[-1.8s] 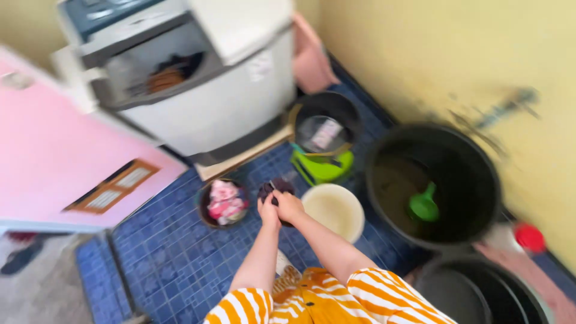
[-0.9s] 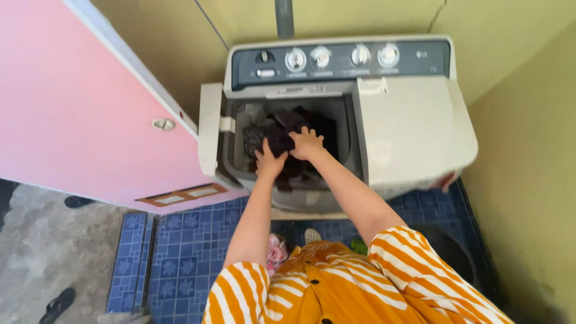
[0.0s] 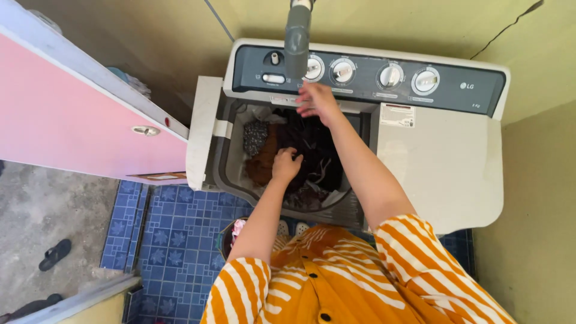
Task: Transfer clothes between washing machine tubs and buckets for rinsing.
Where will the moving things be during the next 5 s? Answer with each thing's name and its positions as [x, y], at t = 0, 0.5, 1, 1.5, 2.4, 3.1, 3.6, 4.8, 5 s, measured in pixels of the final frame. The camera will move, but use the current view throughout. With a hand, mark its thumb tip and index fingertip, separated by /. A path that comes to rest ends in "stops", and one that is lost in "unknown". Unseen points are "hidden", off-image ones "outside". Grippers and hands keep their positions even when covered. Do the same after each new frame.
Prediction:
dark purple garment: [297, 140] [304, 146] [308, 151] [309, 148] [319, 148] [307, 140] [309, 151] hidden hidden
white washing machine knob: [390, 76] [390, 76] [390, 76] [390, 76] [416, 61] [414, 56] [408, 76] stops
left hand: [301, 156]/[296, 150] [300, 164]/[294, 161] [295, 174]/[288, 169] [298, 165]/[291, 159] [301, 150]/[301, 145] [302, 155]/[302, 150] [289, 158]/[293, 148] [286, 158]/[287, 150] [285, 158]/[287, 150]
right hand: [308, 83]/[303, 95] [303, 174]/[308, 175] [305, 177]/[309, 177] [314, 161]/[317, 160] [414, 60]/[417, 69] [418, 56]/[411, 59] [328, 146]/[332, 149] [327, 167]/[332, 162] [330, 164]/[333, 158]

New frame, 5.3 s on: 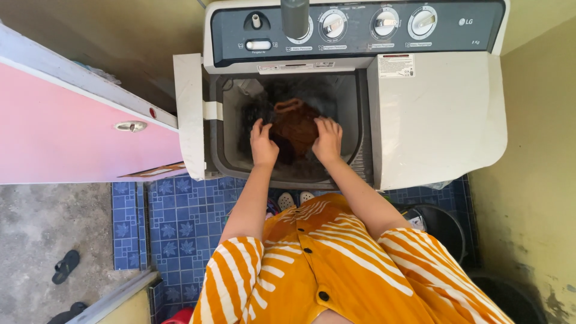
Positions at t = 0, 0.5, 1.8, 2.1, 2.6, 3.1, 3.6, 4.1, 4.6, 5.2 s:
brown garment: [295, 124] [295, 124] [295, 124] [250, 114] hidden [270, 179] [340, 123] [341, 98] [361, 81] [317, 120]
left hand: [268, 140]/[271, 127] [272, 137]/[270, 121] [283, 163]/[276, 153] [289, 167]/[280, 155] [287, 158]/[255, 128] [266, 125]/[258, 119] [301, 114]/[290, 109] [278, 116]/[295, 120] [286, 115]/[289, 110] [293, 138]/[281, 123]
right hand: [320, 136]/[316, 120] [314, 138]/[315, 125] [299, 148]/[299, 131] [280, 164]/[283, 146] [273, 148]/[270, 147] [300, 117]/[301, 107] [309, 124]/[306, 115] [289, 149]/[288, 137] [300, 114]/[308, 99] [382, 46]/[379, 56]

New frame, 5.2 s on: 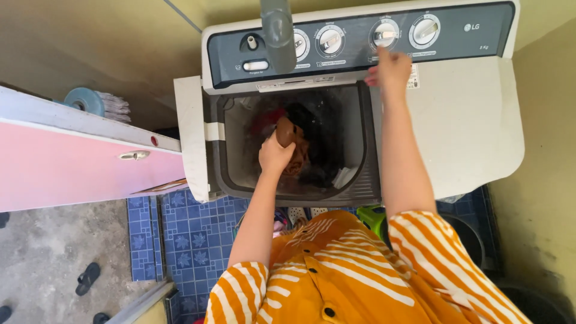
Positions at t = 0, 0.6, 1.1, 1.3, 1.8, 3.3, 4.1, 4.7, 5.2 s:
small black bucket of pink clothes: [277, 225] [277, 225] [277, 225] [277, 225] [277, 225] [277, 225] [277, 225] [263, 227] [260, 227]
white washing machine knob: [385, 34] [391, 41] [385, 44] [395, 43] stops
left hand: [295, 144]/[282, 129] [295, 155]/[282, 146] [295, 157]/[282, 149] [279, 149]/[277, 137] [286, 164]/[279, 153] [259, 277]/[258, 265] [281, 239]/[276, 221] [287, 245]/[286, 233] [290, 251]/[284, 229]
right hand: [381, 46]/[379, 57] [391, 31]/[387, 49] [380, 61]/[390, 31] [364, 65]/[376, 41] [298, 167]/[296, 149] [279, 304]/[284, 295] [287, 231]/[288, 227] [290, 216]/[292, 200] [283, 223]/[287, 222]

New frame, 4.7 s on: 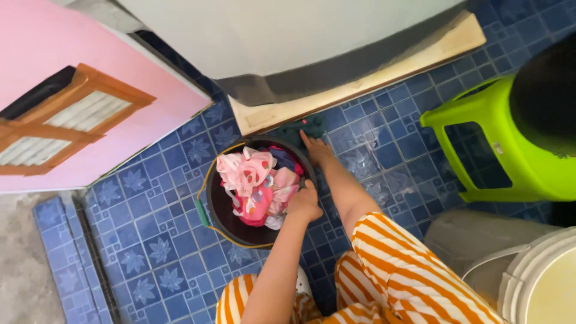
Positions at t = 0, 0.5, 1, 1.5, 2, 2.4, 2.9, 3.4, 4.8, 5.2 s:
small black bucket of pink clothes: [259, 192] [252, 200] [269, 258] hidden hidden hidden hidden hidden hidden hidden
dark green cloth: [300, 130] [305, 151] hidden hidden hidden hidden hidden hidden hidden hidden
left hand: [315, 209]/[305, 188] [323, 218]/[299, 183] [230, 214]/[192, 210] unknown
right hand: [302, 160]/[297, 131] [294, 174]/[300, 169] [345, 201]/[342, 193] unknown

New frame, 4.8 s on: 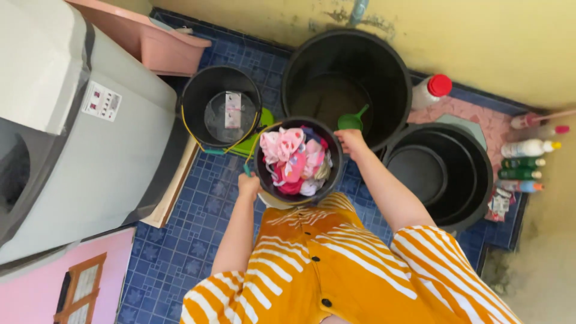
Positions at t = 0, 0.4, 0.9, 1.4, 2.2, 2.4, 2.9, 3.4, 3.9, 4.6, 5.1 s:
small black bucket of pink clothes: [298, 161] [309, 150] [329, 130] [321, 133] [302, 180] [304, 192] [303, 206] [294, 199] [299, 183] [320, 166] [325, 164]
green water dipper: [351, 122] [351, 122] [351, 122] [351, 122] [351, 122] [351, 122] [351, 122] [347, 141] [329, 151] [334, 127] [322, 91]
left hand: [257, 175]/[258, 174] [283, 171]/[279, 172] [307, 159]/[302, 157] [306, 174]/[298, 170] [282, 209]/[276, 209] [276, 206]/[273, 215] [268, 203]/[268, 211] [259, 190]/[259, 197] [268, 175]/[263, 174] [292, 157]/[283, 159] [297, 155]/[289, 160]
right hand: [335, 132]/[334, 133] [345, 102]/[346, 99] outside [336, 101]/[336, 94] [326, 157]/[325, 150] [330, 174]/[331, 166] [339, 152]/[338, 154] [335, 151]/[339, 146] [339, 156]/[346, 153] [341, 135]/[345, 139] [327, 107]/[330, 109]

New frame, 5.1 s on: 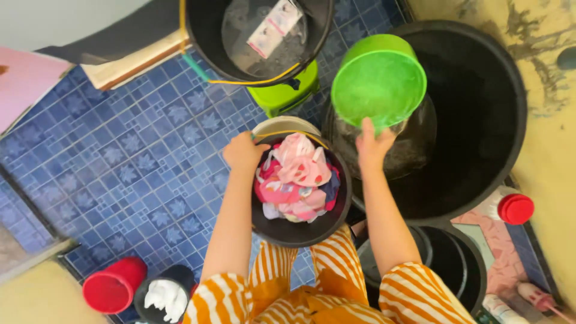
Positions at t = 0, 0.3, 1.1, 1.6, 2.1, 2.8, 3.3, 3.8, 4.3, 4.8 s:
small black bucket of pink clothes: [297, 189] [302, 207] [297, 200] [293, 192] [298, 194] [309, 179] [312, 185] [316, 182] [271, 192] [278, 209]
green water dipper: [378, 86] [287, 112] [284, 172] [394, 145] [347, 119] [370, 91] [323, 154] [465, 100] [397, 222] [397, 222]
left hand: [269, 148]/[253, 144] [270, 153]/[258, 145] [261, 155]/[249, 153] [262, 147]/[252, 147] [269, 147]/[258, 148] [274, 128]/[267, 133] [273, 128]/[262, 135] [270, 139]/[262, 150] [280, 153]/[280, 162] [230, 194]/[233, 196]
right hand: [365, 119]/[366, 124] [299, 136]/[303, 130] [328, 175]/[328, 168] [381, 152]/[385, 151] [351, 133]/[351, 142] [358, 127]/[361, 127] [345, 168]/[361, 168] [404, 146]/[419, 126] [259, 231]/[253, 226] [332, 199]/[335, 194]

